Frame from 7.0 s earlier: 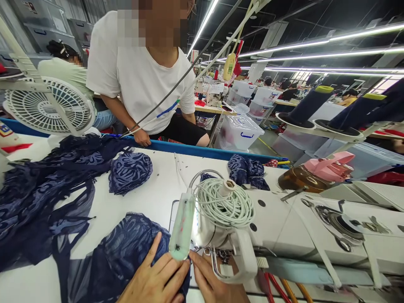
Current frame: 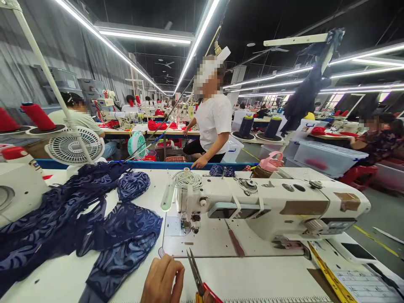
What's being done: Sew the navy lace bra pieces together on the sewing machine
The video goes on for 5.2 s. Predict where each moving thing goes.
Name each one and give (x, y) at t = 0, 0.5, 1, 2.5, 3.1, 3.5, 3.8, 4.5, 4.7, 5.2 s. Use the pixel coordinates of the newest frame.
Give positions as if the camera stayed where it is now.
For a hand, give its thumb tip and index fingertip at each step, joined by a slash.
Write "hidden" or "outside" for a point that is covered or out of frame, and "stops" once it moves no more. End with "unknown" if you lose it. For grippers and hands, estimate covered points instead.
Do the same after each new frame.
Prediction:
red and yellow handled scissors: hidden (213, 253) hidden (228, 238) stops
left hand: (179, 267)/(182, 276) (176, 236)/(178, 243) (178, 224)/(179, 230) (179, 222)/(179, 227) stops

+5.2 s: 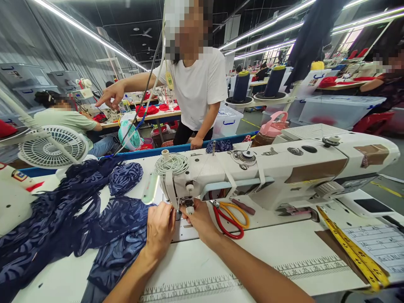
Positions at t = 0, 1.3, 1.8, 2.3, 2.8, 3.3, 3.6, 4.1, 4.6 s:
left hand: (172, 208)/(175, 211) (184, 238)/(186, 247) (181, 243)/(179, 250) (170, 207)/(172, 215) stops
right hand: (180, 207)/(182, 210) (193, 227)/(198, 232) unknown

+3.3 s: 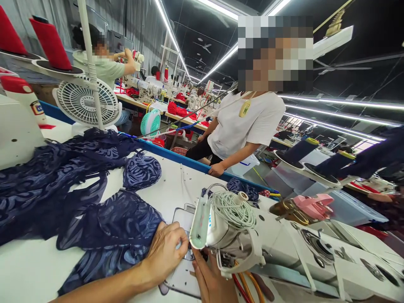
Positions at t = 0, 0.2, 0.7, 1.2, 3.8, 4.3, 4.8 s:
left hand: (182, 240)/(185, 249) (182, 241)/(184, 249) (181, 241)/(184, 248) (183, 237)/(185, 246) (182, 240)/(185, 248) (183, 239)/(184, 248) (176, 233)/(183, 220)

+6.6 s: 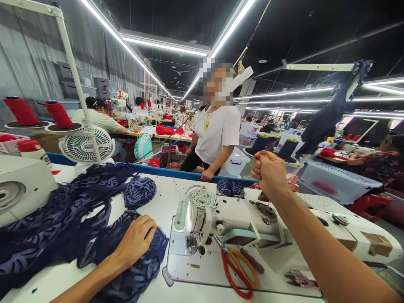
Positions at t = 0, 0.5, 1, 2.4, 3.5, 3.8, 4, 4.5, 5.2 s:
navy lace bra piece: (129, 255) (125, 258) (143, 271) (138, 271) (138, 277) stops
left hand: (153, 227)/(156, 232) (160, 235)/(165, 227) (171, 251)/(173, 251) (176, 251)/(182, 251) (175, 264)/(185, 258) (174, 267)/(184, 258) stops
right hand: (259, 146)/(257, 157) (292, 183)/(296, 171) (179, 273)/(178, 277) (187, 263)/(184, 265) (188, 256)/(186, 259) (188, 255)/(186, 260) (188, 254)/(186, 260) (187, 252)/(187, 259) (194, 262)/(184, 256)

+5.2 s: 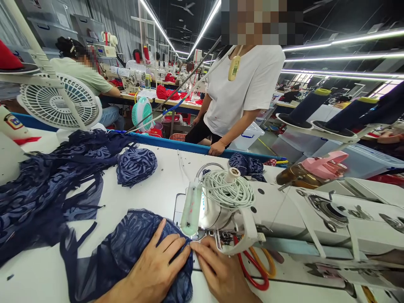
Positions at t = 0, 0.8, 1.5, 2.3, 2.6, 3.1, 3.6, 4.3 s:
navy lace bra piece: (139, 254) (144, 243) (145, 243) (140, 242) (140, 244) (140, 245) (140, 245) (146, 237)
left hand: (180, 258)/(192, 247) (179, 246)/(194, 239) (180, 249)/(194, 240) (185, 252)/(195, 240) (187, 257)/(194, 245) (186, 259)/(193, 248) (185, 260)/(195, 247) (182, 241)/(196, 235)
right hand: (202, 253)/(190, 243) (215, 248)/(207, 251) (212, 251)/(200, 240) (208, 249)/(199, 238) (207, 251)/(197, 239) (202, 252)/(195, 246) (208, 255)/(194, 241) (215, 247)/(205, 242)

